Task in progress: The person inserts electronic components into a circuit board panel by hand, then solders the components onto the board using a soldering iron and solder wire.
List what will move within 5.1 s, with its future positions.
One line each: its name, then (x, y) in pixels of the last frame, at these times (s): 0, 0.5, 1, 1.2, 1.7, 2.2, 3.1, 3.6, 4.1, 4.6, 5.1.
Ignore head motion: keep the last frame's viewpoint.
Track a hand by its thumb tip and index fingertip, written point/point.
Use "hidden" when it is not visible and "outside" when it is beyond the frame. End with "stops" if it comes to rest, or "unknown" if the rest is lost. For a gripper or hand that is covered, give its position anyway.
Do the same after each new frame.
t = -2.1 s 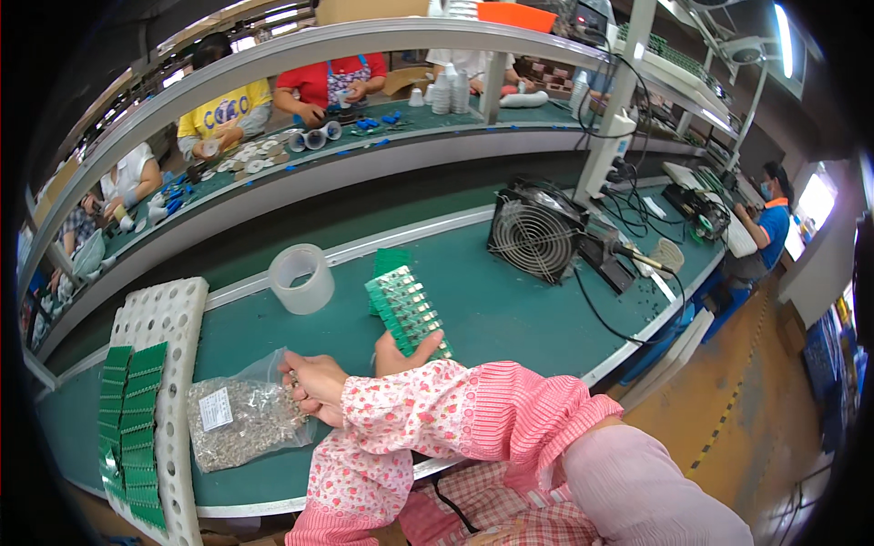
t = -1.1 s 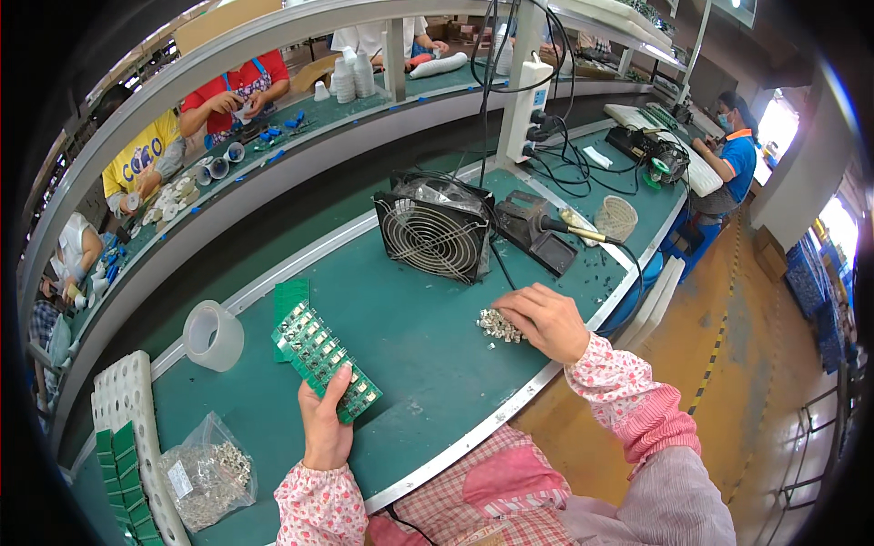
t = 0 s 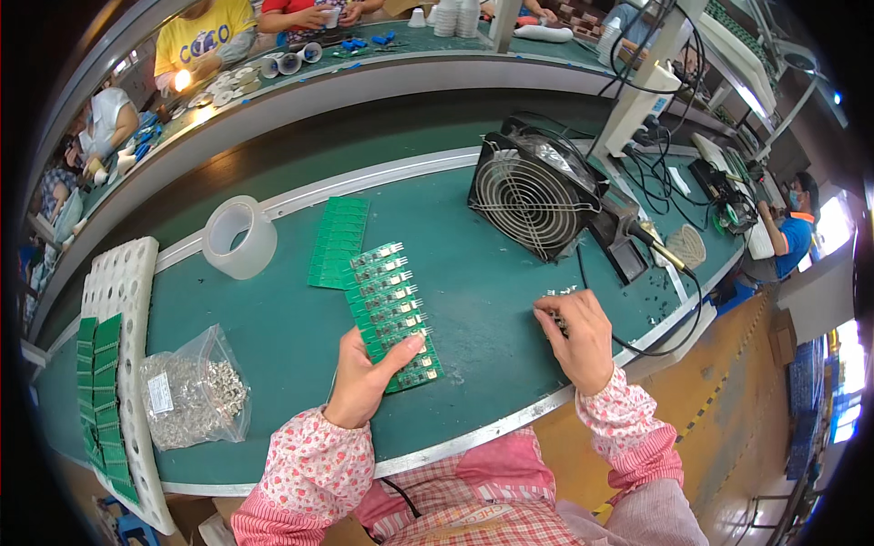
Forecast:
green circuit board panel with components: (392, 317) (384, 310) (381, 311) (381, 311) (381, 309) (381, 307) (375, 306) (383, 308) (382, 300) (375, 296) (375, 295)
right hand: (539, 316)/(540, 303) (443, 334)/(440, 334) (432, 330)/(431, 336) (429, 333)/(431, 335) (488, 344)/(499, 330) (540, 347)/(546, 338) (435, 337)/(433, 338) (439, 341)/(442, 336) (543, 323)/(549, 310) (530, 313)/(534, 306) (443, 340)/(442, 339)

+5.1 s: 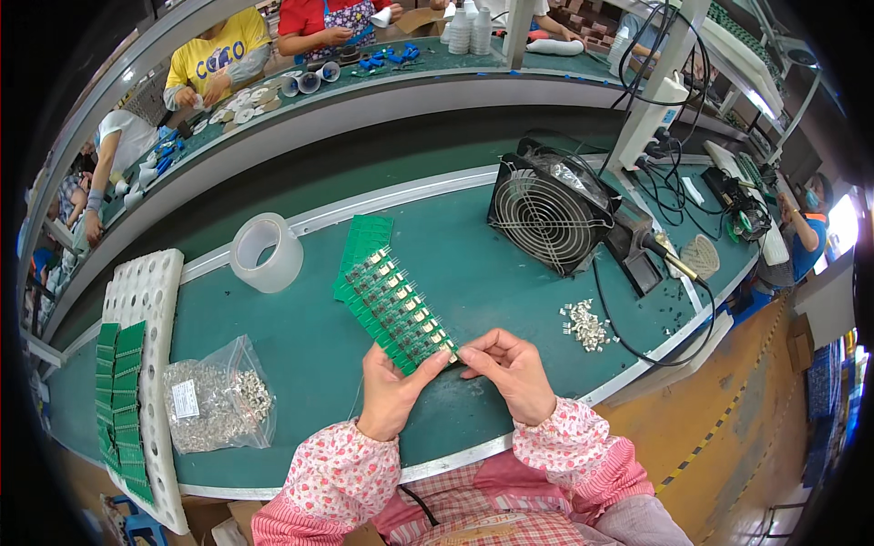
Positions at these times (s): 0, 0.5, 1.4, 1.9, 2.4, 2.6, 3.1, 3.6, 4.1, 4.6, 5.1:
green circuit board panel with components: (399, 310) (403, 315) (456, 351) (469, 387) (476, 389) (469, 383) (457, 379) (460, 381) (461, 383) (461, 390) (467, 408)
thin solder wire: (356, 397) (358, 401) (305, 355) (436, 389) (439, 377) (420, 369) (349, 358) (352, 362) (349, 375) (350, 390) (366, 430)
left hand: (443, 353)/(428, 331) (446, 358)/(433, 336) (342, 375)/(330, 382) (493, 414)/(484, 385) (492, 403)/(483, 384) (473, 398)/(467, 373) (413, 391)/(402, 359) (407, 386)/(403, 370) (403, 395)/(401, 381) (396, 405)/(402, 397) (407, 431)/(411, 426)
right hand: (464, 352)/(463, 352) (464, 356)/(472, 350) (512, 374)/(512, 370) (516, 401)/(510, 395) (512, 398)/(512, 390) (514, 396)/(514, 389) (523, 391)/(518, 384) (526, 386)/(523, 378) (525, 380)/(522, 373) (530, 384)/(523, 373) (526, 409)/(519, 382)

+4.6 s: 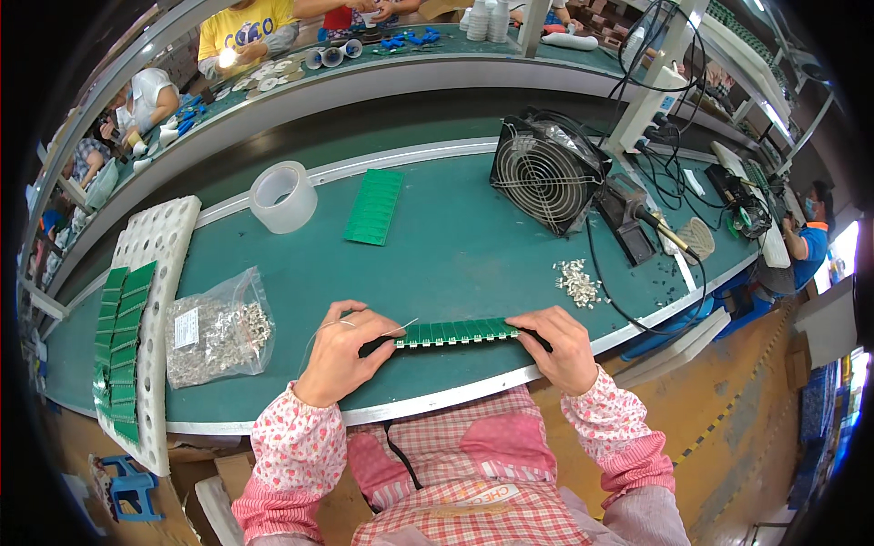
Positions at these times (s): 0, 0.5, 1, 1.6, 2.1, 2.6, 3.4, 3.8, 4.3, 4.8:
green circuit board panel with components: (455, 332) (458, 350) (457, 358) stops
soldering iron: (658, 225) (658, 225) (658, 225) (658, 225) (658, 225) (658, 225) (618, 377) (600, 377) stops
thin solder wire: (348, 324) (359, 364) (360, 396) (378, 349) (375, 360) (443, 378) (444, 390) (450, 392) (455, 394) (448, 391)
left hand: (390, 343)/(397, 334) (399, 370)/(403, 363) (396, 388)/(406, 376) (430, 371)/(424, 340) (429, 373)/(421, 342) (494, 389)/(484, 389) (494, 394)/(487, 397) stops
right hand: (521, 334)/(515, 320) (517, 359)/(511, 330) (511, 377)/(511, 345) (503, 372)/(505, 329) (514, 367)/(522, 324) (680, 231)/(659, 226) (601, 377)/(610, 369) (585, 379)/(597, 372) stops

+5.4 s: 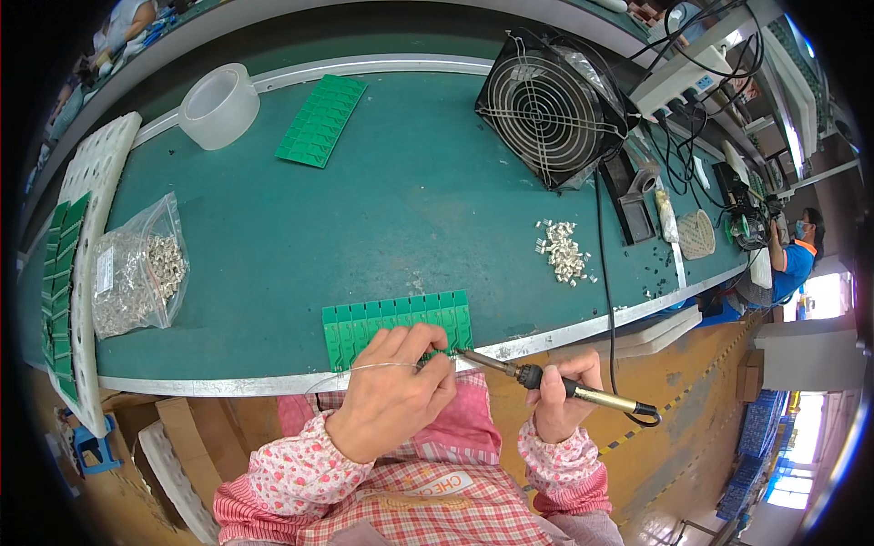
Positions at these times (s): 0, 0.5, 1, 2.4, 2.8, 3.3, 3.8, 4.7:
soldering iron: (560, 385) (565, 399) (508, 401) (540, 401) (548, 398) (527, 396) (534, 400) (534, 397)
thin solder wire: (385, 364) (382, 378) (365, 395) (366, 366) stops
left hand: (442, 372)/(434, 373) (443, 382)/(431, 386) (421, 407)/(406, 406) (425, 381)/(416, 378) (414, 382)/(407, 381) stops
right hand: (545, 368)/(562, 369) (532, 387)/(549, 376) (491, 394)/(489, 381) (537, 381)/(552, 374) (543, 381)/(560, 374) (527, 378)/(541, 371) (531, 382)/(549, 375) (533, 382)/(547, 373)

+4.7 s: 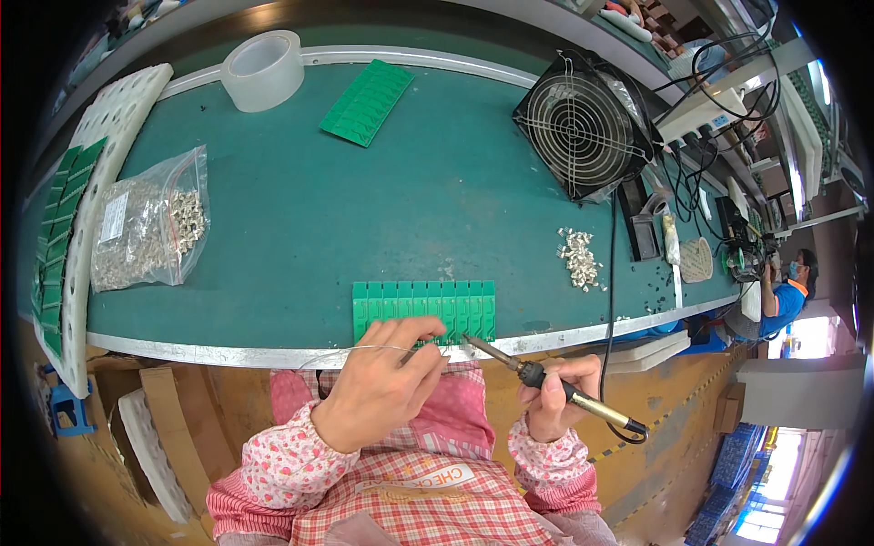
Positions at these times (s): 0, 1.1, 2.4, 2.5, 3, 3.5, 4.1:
soldering iron: (556, 385) (549, 390) (536, 394) (536, 393) (530, 391) stops
thin solder wire: (378, 347) (323, 355) (344, 357) (343, 357) (337, 357) (341, 357) (327, 364)
left hand: (436, 365)/(429, 362) (397, 364)/(384, 364) (416, 364)/(405, 361) (414, 364)/(404, 362) (405, 361)/(396, 363) (410, 361)/(402, 359) (394, 365)/(384, 364)
right hand: (544, 377)/(556, 370) (528, 380)/(550, 365) (518, 384)/(534, 375) (518, 385)/(534, 376) (513, 385)/(529, 374) stops

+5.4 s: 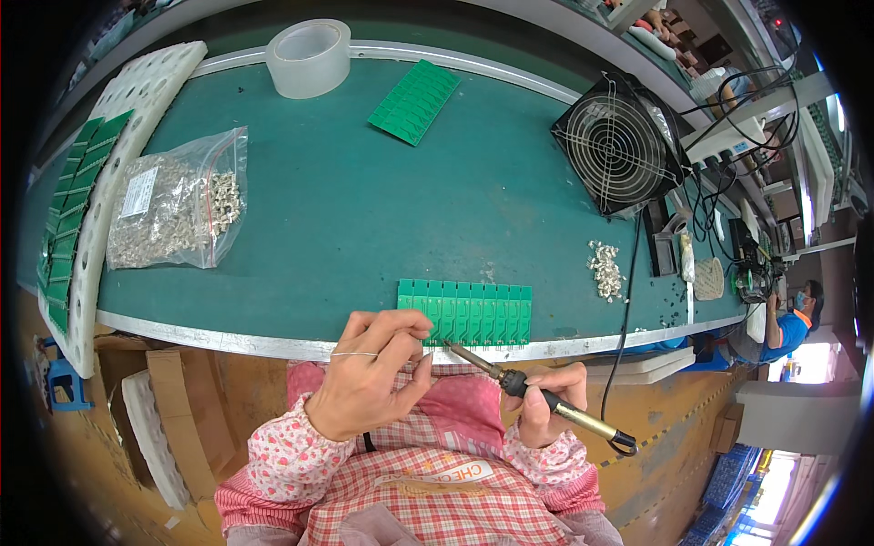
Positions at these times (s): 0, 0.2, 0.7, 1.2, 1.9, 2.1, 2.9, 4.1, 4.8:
soldering iron: (541, 396) (536, 394) (533, 396) (537, 393) (525, 392) (525, 393) (518, 393) (514, 388) (534, 392)
thin solder wire: (359, 354) (359, 356) (358, 361) (345, 355) (350, 353) (353, 352) (338, 357) (336, 351) (327, 349)
right hand: (520, 388)/(537, 377) (514, 386)/(530, 375) (512, 388)/(527, 378) (520, 388)/(538, 375) (505, 385)/(520, 373) (505, 386)/(519, 376) (500, 388)/(515, 376) (496, 380)/(511, 371) (514, 387)/(526, 376)

